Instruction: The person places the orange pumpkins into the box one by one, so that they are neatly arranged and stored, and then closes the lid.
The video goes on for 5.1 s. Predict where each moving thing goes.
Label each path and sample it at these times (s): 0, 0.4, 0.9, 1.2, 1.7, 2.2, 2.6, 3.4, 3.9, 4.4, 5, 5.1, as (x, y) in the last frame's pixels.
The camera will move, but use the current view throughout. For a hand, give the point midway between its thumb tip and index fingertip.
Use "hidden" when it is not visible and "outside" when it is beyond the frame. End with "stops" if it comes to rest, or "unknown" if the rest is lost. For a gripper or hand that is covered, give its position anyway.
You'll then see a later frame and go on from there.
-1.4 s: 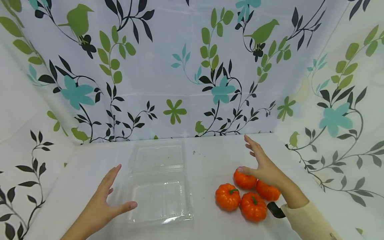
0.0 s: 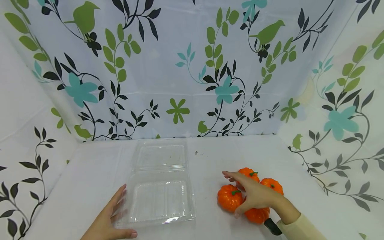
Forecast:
small orange pumpkin: (230, 198) (230, 198) (230, 198) (229, 198) (226, 197) (215, 192) (201, 187) (176, 179) (163, 187) (155, 194) (151, 196) (150, 196)
right hand: (224, 191) (224, 194) (224, 197) (223, 198) (220, 196) (209, 190) (198, 185) (173, 178) (162, 185) (154, 193) (148, 197) (148, 196)

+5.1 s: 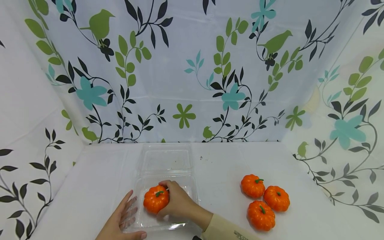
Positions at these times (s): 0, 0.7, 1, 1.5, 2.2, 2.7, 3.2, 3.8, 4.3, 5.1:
small orange pumpkin: (156, 200) (151, 196) stops
right hand: (154, 201) (149, 197) (151, 197) (154, 196) (157, 194) (167, 188) (193, 182) (228, 182) (249, 188) (259, 207)

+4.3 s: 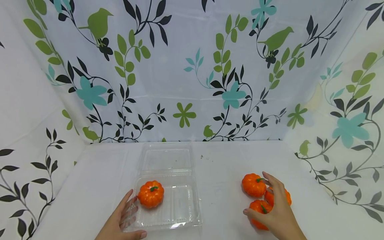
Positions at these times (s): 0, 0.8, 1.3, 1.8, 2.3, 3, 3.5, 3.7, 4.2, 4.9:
small orange pumpkin: (260, 214) (260, 214) (260, 214) (261, 214) (258, 213) (241, 207) (225, 206) (218, 204) (203, 201) (190, 190)
right hand: (250, 188) (260, 206) (259, 210) (256, 210) (251, 211) (234, 205) (220, 204) (212, 203) (197, 199) (187, 189)

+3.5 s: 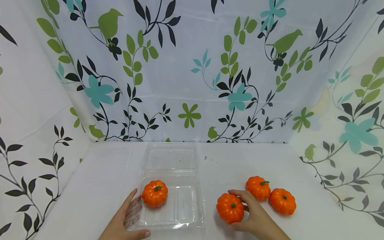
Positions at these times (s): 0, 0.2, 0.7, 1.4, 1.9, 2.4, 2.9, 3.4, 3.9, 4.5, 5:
small orange pumpkin: (230, 208) (223, 206) (208, 202) (195, 191) (191, 190) (187, 193) (185, 194) (183, 193) stops
right hand: (225, 206) (217, 204) (202, 200) (192, 190) (187, 189) (184, 191) (183, 193) (181, 192) (180, 191) (189, 201) (186, 204)

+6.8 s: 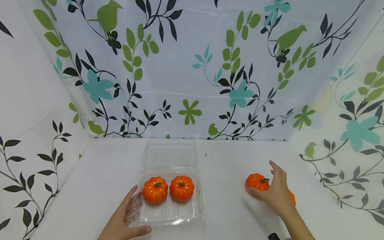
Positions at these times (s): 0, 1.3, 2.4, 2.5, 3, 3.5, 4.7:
small orange pumpkin: (257, 184) (258, 184) (244, 180) (241, 181) (224, 188) (205, 196) (161, 209)
right hand: (256, 173) (257, 184) (242, 180) (239, 181) (223, 187) (203, 193) (164, 204)

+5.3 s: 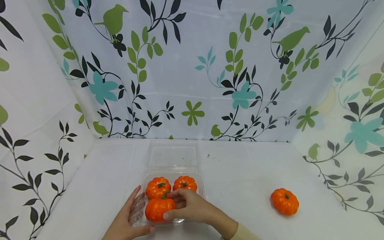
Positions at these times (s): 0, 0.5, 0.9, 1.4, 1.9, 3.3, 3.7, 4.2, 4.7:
right hand: (162, 205) (161, 206) (161, 205) (159, 206) (158, 206) (158, 206) (165, 205) (191, 200) (247, 184)

